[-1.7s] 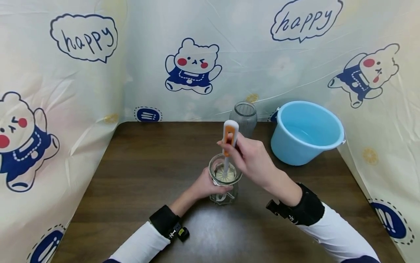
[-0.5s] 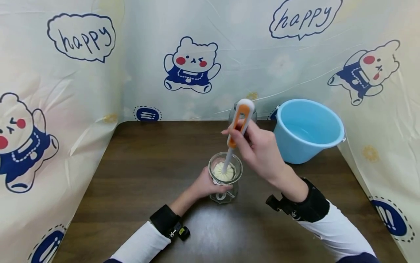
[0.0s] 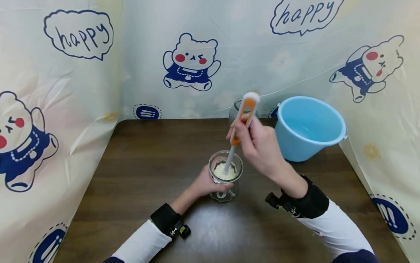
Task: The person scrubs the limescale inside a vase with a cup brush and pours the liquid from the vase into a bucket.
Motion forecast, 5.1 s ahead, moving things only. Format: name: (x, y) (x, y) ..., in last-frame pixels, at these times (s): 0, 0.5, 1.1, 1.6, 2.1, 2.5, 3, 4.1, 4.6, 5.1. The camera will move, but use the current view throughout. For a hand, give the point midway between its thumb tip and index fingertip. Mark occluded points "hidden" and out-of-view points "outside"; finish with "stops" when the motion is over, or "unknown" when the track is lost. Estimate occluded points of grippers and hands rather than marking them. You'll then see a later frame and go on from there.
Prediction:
white and orange cup brush: (235, 144) (227, 156) (214, 158) (218, 158) (222, 160) (223, 162) (232, 154) (242, 140) (227, 156) (226, 151)
right hand: (226, 127) (217, 139) (205, 156) (208, 156) (212, 160) (213, 159) (225, 144) (237, 123) (220, 142) (214, 140)

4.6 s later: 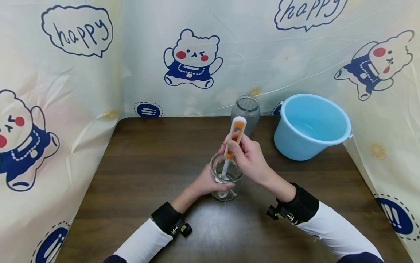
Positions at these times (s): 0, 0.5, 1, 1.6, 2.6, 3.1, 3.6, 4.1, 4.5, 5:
white and orange cup brush: (229, 156) (228, 152) (229, 149) (228, 157) (239, 146) (224, 162) (229, 161) (236, 151) (225, 167) (230, 165)
right hand: (222, 142) (216, 140) (215, 141) (216, 149) (231, 137) (213, 155) (217, 153) (225, 144) (211, 164) (217, 165)

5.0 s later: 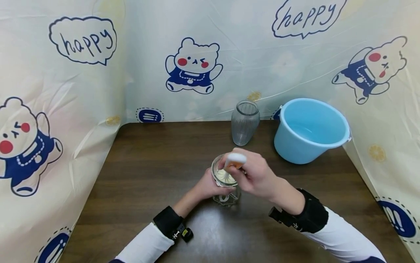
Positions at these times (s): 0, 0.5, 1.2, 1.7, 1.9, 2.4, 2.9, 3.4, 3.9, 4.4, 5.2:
white and orange cup brush: (231, 167) (238, 158) (239, 151) (227, 169) (232, 164) (228, 166) (229, 155) (227, 159) (226, 168) (234, 159) (229, 167)
right hand: (218, 168) (227, 152) (229, 143) (217, 162) (222, 156) (216, 158) (214, 149) (210, 155) (214, 165) (224, 149) (220, 155)

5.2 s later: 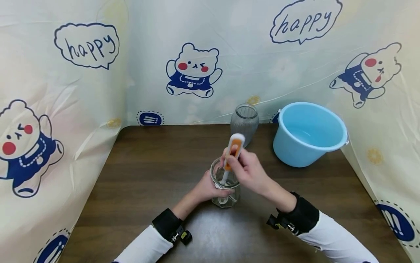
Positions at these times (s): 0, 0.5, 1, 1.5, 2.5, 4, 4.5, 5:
white and orange cup brush: (228, 169) (235, 160) (234, 161) (234, 168) (233, 160) (236, 161) (228, 167) (236, 157)
right hand: (219, 157) (225, 150) (222, 152) (223, 161) (222, 155) (225, 154) (218, 158) (227, 144)

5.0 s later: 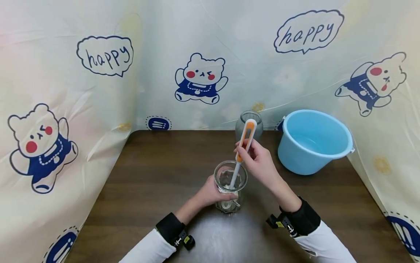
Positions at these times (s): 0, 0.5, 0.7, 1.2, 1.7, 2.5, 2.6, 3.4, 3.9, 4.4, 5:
white and orange cup brush: (239, 161) (238, 162) (239, 161) (240, 161) (239, 162) (241, 163) (241, 163) (270, 143) (310, 132) (301, 174) (299, 202)
left hand: (229, 184) (228, 184) (228, 184) (229, 183) (222, 182) (197, 172) (194, 171) (186, 170) (185, 170) (181, 171) (181, 172)
right hand: (231, 148) (233, 156) (233, 157) (234, 158) (235, 158) (232, 161) (232, 162) (257, 142) (298, 129) (290, 168) (285, 194)

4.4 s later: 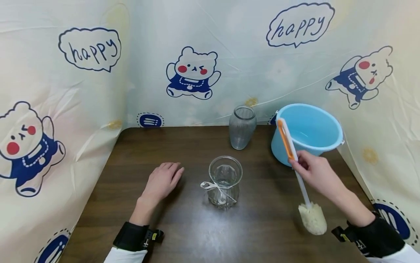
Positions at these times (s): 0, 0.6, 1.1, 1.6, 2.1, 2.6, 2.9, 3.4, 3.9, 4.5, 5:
white and orange cup brush: (296, 168) (293, 196) stops
clear glass vase with white ribbon: (224, 182) (224, 182) (224, 182) (224, 182) (224, 182) (224, 182) (225, 182) (225, 182) (233, 183) (281, 167) (336, 149)
right hand: (284, 162) (279, 187) (283, 186) (277, 174) (260, 171) (234, 175) (222, 176) (215, 177) (223, 180) (268, 162) (320, 139)

